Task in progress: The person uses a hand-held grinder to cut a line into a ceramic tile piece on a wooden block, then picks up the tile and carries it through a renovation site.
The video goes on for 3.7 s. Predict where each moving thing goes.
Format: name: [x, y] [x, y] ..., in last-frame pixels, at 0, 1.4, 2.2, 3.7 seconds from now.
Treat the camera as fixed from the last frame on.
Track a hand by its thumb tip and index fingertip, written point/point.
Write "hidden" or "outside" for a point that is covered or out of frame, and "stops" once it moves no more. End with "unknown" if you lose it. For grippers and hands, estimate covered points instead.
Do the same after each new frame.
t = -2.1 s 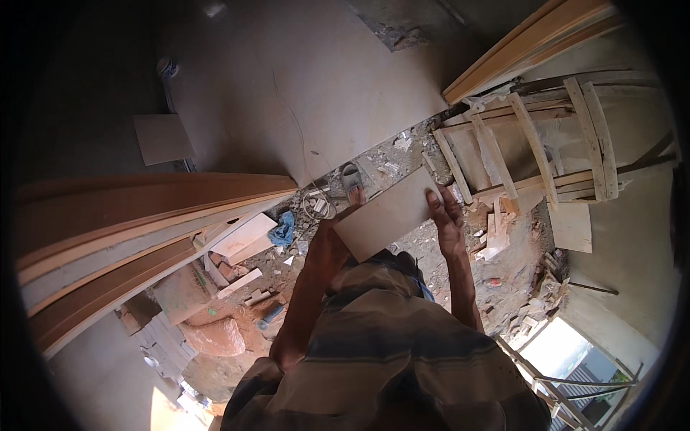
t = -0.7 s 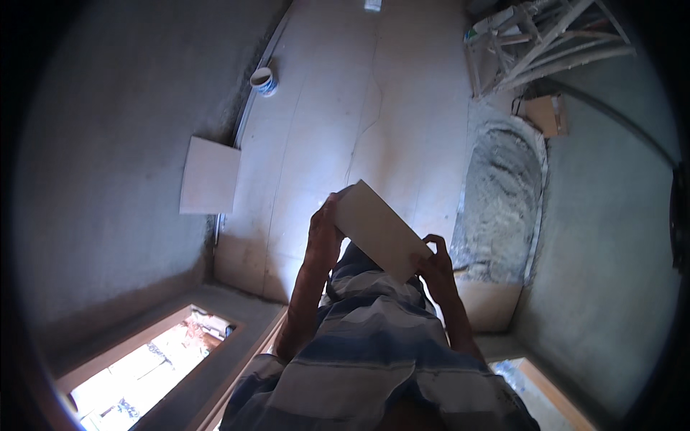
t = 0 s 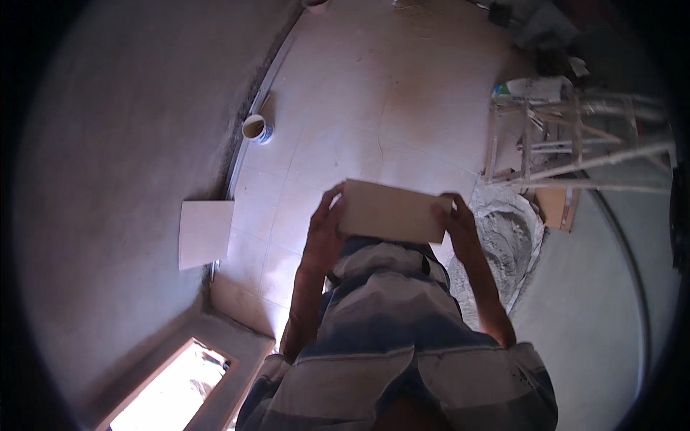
rectangular beige ceramic tile piece: [392, 212] outside outside outside
left hand: [351, 206]/[357, 191] outside outside outside
right hand: [438, 208]/[438, 200] outside outside outside

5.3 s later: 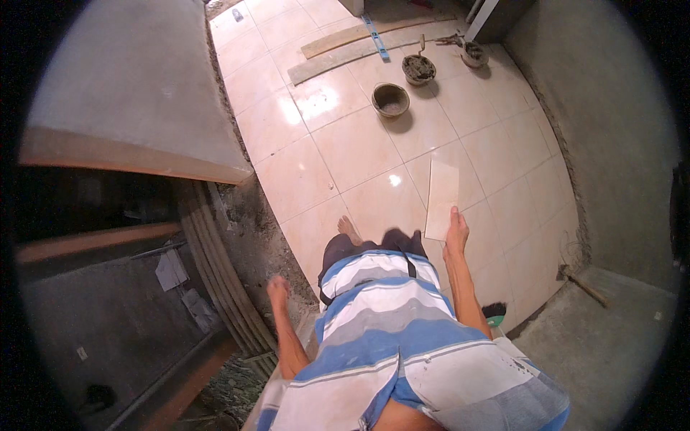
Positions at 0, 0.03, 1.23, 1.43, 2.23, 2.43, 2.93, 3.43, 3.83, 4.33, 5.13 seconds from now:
rectangular beige ceramic tile piece: [442, 199] [440, 194] outside outside outside outside outside outside outside outside outside
left hand: [277, 277]/[283, 282] [265, 260]/[271, 264] outside outside outside outside outside outside outside outside outside
right hand: [453, 205]/[445, 209] [450, 203]/[441, 207] [322, 1]/[318, 13] outside/[333, 0] outside outside outside outside outside outside outside

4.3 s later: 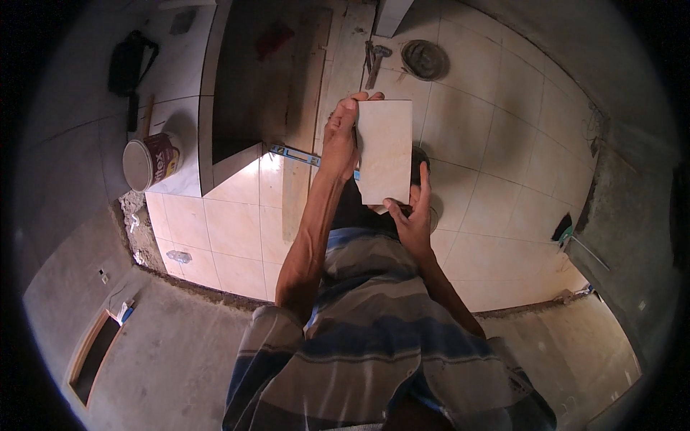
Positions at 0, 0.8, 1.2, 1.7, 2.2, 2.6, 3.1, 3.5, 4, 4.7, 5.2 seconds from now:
rectangular beige ceramic tile piece: [385, 152] [390, 121] [367, 84] [357, 74] [362, 73] [352, 72] [359, 67] stops
left hand: [350, 100]/[367, 96] [362, 122]/[356, 115] [352, 174]/[330, 157] [344, 171]/[326, 158] [343, 170]/[324, 155] [341, 164]/[322, 150] [341, 166]/[322, 151] [342, 167]/[325, 154] [340, 161]/[327, 154] [333, 168]/[322, 154] [368, 188]/[368, 179]
right hand: [388, 199]/[412, 167] [370, 158]/[405, 139] [355, 111]/[383, 104] [343, 92]/[366, 89] [347, 91]/[363, 84] [358, 88]/[364, 81] [343, 87]/[356, 80] [347, 139]/[359, 131] [373, 234]/[386, 221] [389, 264]/[398, 257] [340, 305]/[342, 306]

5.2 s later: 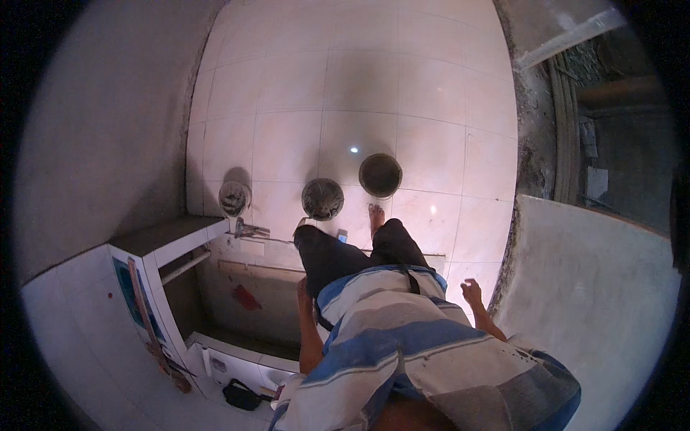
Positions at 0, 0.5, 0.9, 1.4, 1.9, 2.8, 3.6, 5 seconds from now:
left hand: [306, 278]/[303, 273] [328, 234]/[326, 232] [337, 231]/[336, 235] [426, 68]/[419, 67] [446, 59]/[442, 65] outside outside outside
right hand: [453, 285]/[458, 280] [452, 281]/[453, 276] [492, 218]/[492, 214] [498, 205]/[500, 205] [530, 118]/[530, 121] [531, 50]/[530, 57] outside outside

